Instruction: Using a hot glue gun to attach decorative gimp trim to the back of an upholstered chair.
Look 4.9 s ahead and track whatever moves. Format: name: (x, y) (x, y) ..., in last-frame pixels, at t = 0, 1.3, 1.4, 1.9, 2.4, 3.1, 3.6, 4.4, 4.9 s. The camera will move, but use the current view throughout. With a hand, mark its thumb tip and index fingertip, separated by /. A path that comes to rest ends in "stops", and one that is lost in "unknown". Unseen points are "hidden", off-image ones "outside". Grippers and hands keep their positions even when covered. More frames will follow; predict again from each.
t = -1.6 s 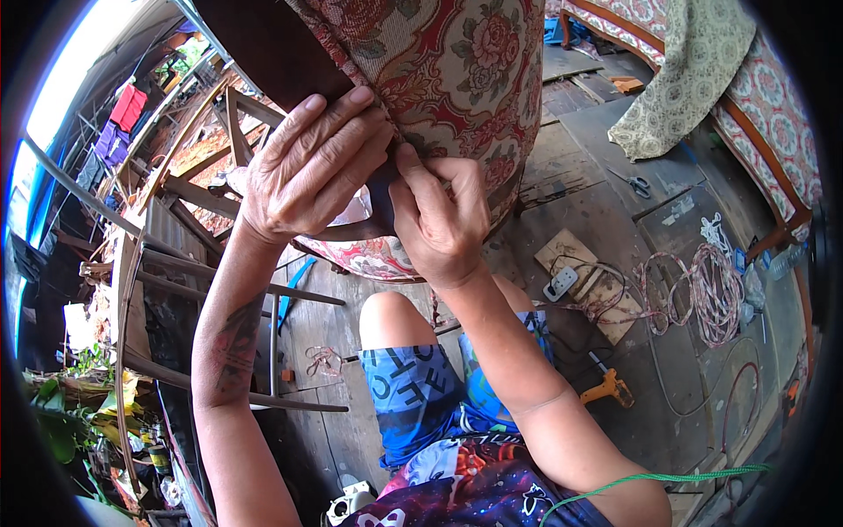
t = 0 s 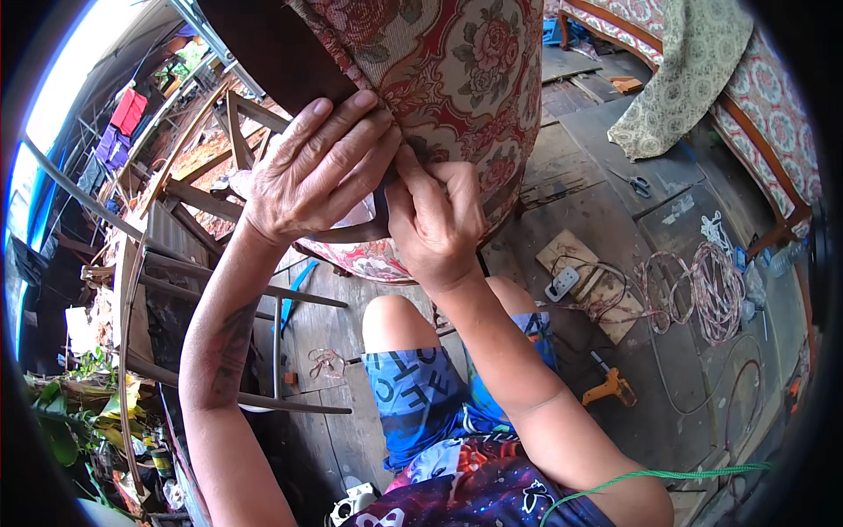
floral fabric gimp trim cord: (399, 140) (407, 140) (408, 140) (397, 141) (398, 139) (405, 136) (401, 134) (404, 135) (417, 136)
left hand: (365, 158)/(388, 133) (363, 163)/(386, 128) (362, 164)/(393, 121) (352, 160)/(383, 123) (351, 161)/(383, 127) (362, 146)/(370, 141) (362, 162)/(385, 130) (381, 174)/(393, 139) (382, 150)/(402, 141)
right hand: (403, 177)/(401, 149) (419, 180)/(423, 151) (415, 182)/(419, 151) (408, 182)/(405, 156) (405, 181)/(402, 154) (419, 169)/(412, 148) (411, 174)/(403, 149) (407, 177)/(406, 148) (417, 174)/(410, 145)

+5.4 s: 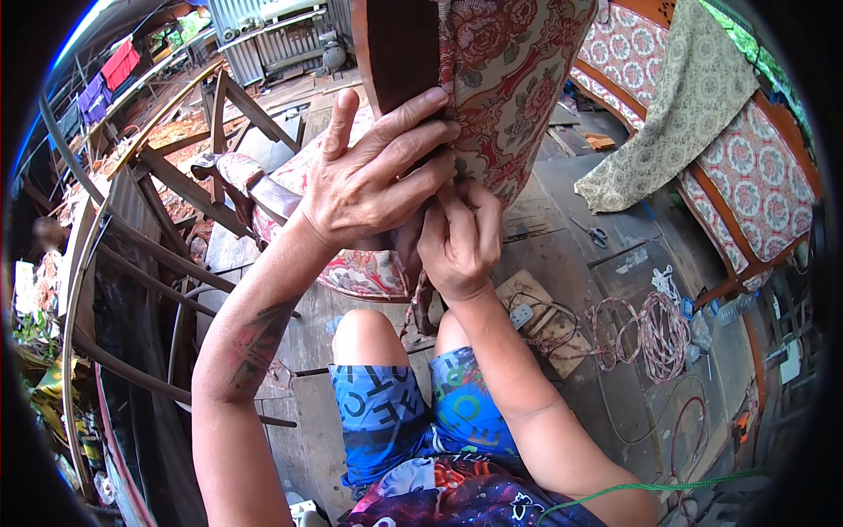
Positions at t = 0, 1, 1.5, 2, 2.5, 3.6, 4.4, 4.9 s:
floral fabric gimp trim cord: (452, 155) (455, 138) (450, 141) (446, 138) (439, 141) (434, 167) (420, 179) (416, 180)
left hand: (426, 166)/(439, 163) (427, 163)/(428, 175) (418, 172)/(430, 171) (423, 171)/(416, 184) (411, 171)/(408, 180) (410, 167)/(424, 159) (406, 170)/(422, 161) unknown
right hand: (445, 197)/(445, 180) (460, 143)/(472, 137) (454, 142)/(470, 142) (453, 146)/(469, 143) (443, 148)/(463, 144) (445, 185)/(461, 180) (423, 208)/(436, 192) (420, 210)/(435, 191)

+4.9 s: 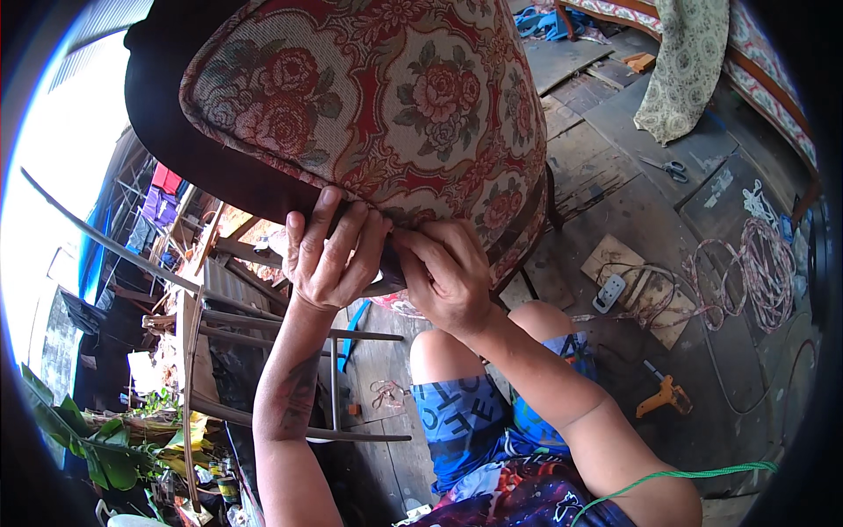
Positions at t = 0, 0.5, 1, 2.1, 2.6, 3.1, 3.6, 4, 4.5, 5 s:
floral fabric gimp trim cord: (389, 227) (392, 229) (403, 223) (399, 210) (400, 211) (399, 208) (400, 208) (382, 238) (410, 288) (405, 270)
right hand: (410, 249)/(404, 233) (527, 255)/(528, 256) (526, 285)/(534, 299) (532, 288)/(547, 295) (530, 288)/(545, 296) (532, 288)/(540, 295) unknown

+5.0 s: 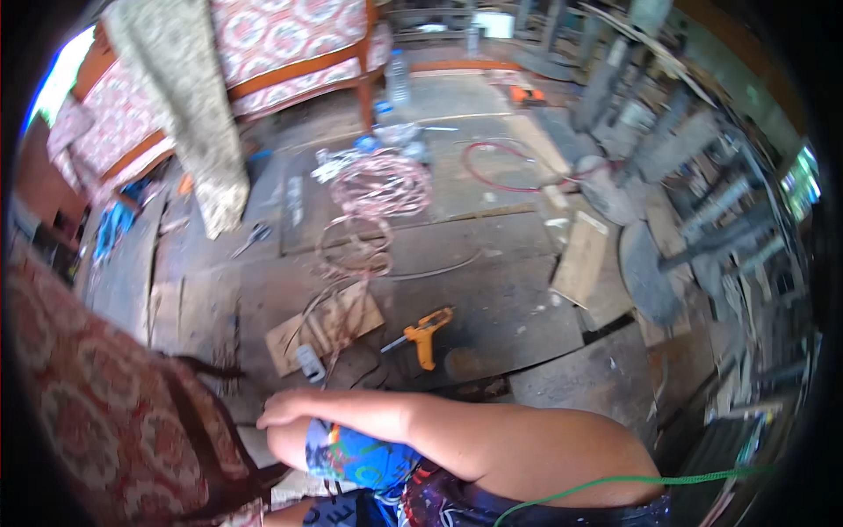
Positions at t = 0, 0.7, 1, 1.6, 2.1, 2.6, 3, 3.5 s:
floral fabric gimp trim cord: (182, 499) (152, 488) (148, 486) (142, 480) (130, 477) (122, 477) (122, 476) (131, 476)
left hand: (140, 412)/(131, 391) (159, 498)/(154, 495) (159, 500)/(151, 490) (154, 494)/(148, 491) (158, 498)/(150, 490) (160, 496)/(156, 489) (156, 497)/(156, 490) (158, 488)/(144, 479)
right hand: (271, 417)/(271, 417) (284, 422)/(298, 415) (284, 414)/(295, 409) (281, 411)/(295, 405) (151, 454)/(139, 464) (130, 471)/(124, 487) (129, 466)/(120, 481) (129, 467)/(120, 478)

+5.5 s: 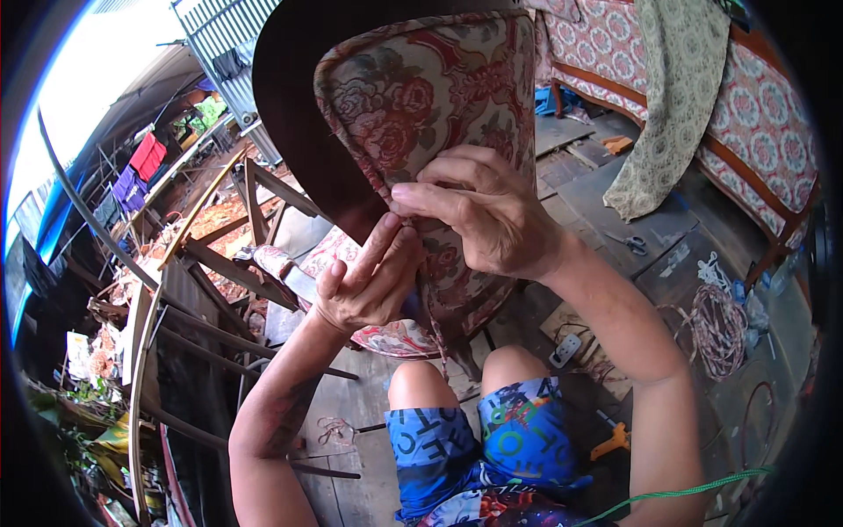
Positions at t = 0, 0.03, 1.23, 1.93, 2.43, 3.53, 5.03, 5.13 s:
floral fabric gimp trim cord: (406, 220) (405, 220) (404, 217) (399, 215) (402, 214) (400, 215) (387, 216) (393, 213)
left hand: (405, 251)/(413, 244) (405, 250)/(413, 243) (399, 254)/(410, 248) (396, 260)/(403, 261) (397, 262)/(405, 261) (397, 261)/(403, 259) stops
right hand: (436, 209)/(404, 189) (435, 210)/(403, 188) (428, 219)/(432, 160) (420, 215)/(429, 152) stops

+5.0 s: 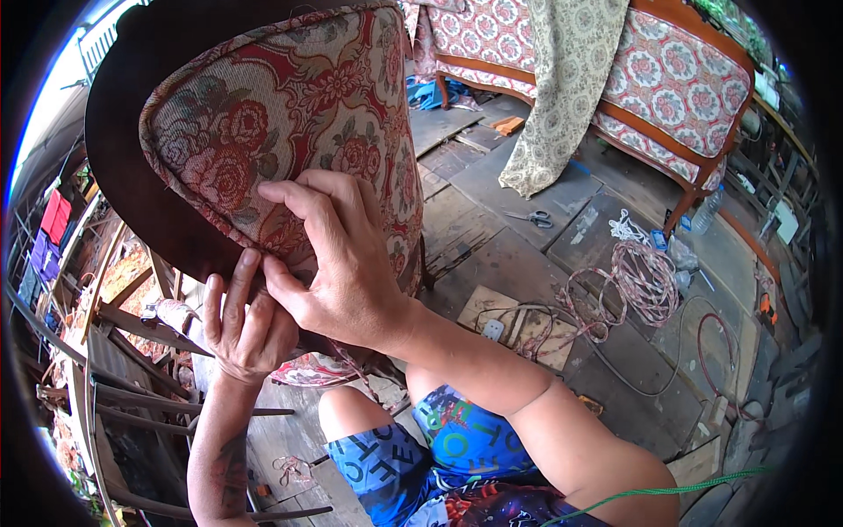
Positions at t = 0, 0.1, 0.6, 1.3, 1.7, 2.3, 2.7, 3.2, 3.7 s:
floral fabric gimp trim cord: (262, 253) (263, 251) (262, 252) (273, 263) (273, 272) (272, 265) (280, 260) (296, 265) (320, 344)
left hand: (275, 293)/(280, 294) (276, 293)/(281, 295) (276, 294)/(281, 294) (283, 287)/(284, 278) (276, 289)/(275, 279) (278, 280)/(280, 271) (284, 277)/(286, 271) (290, 272)/(292, 264) (296, 270)/(299, 269)

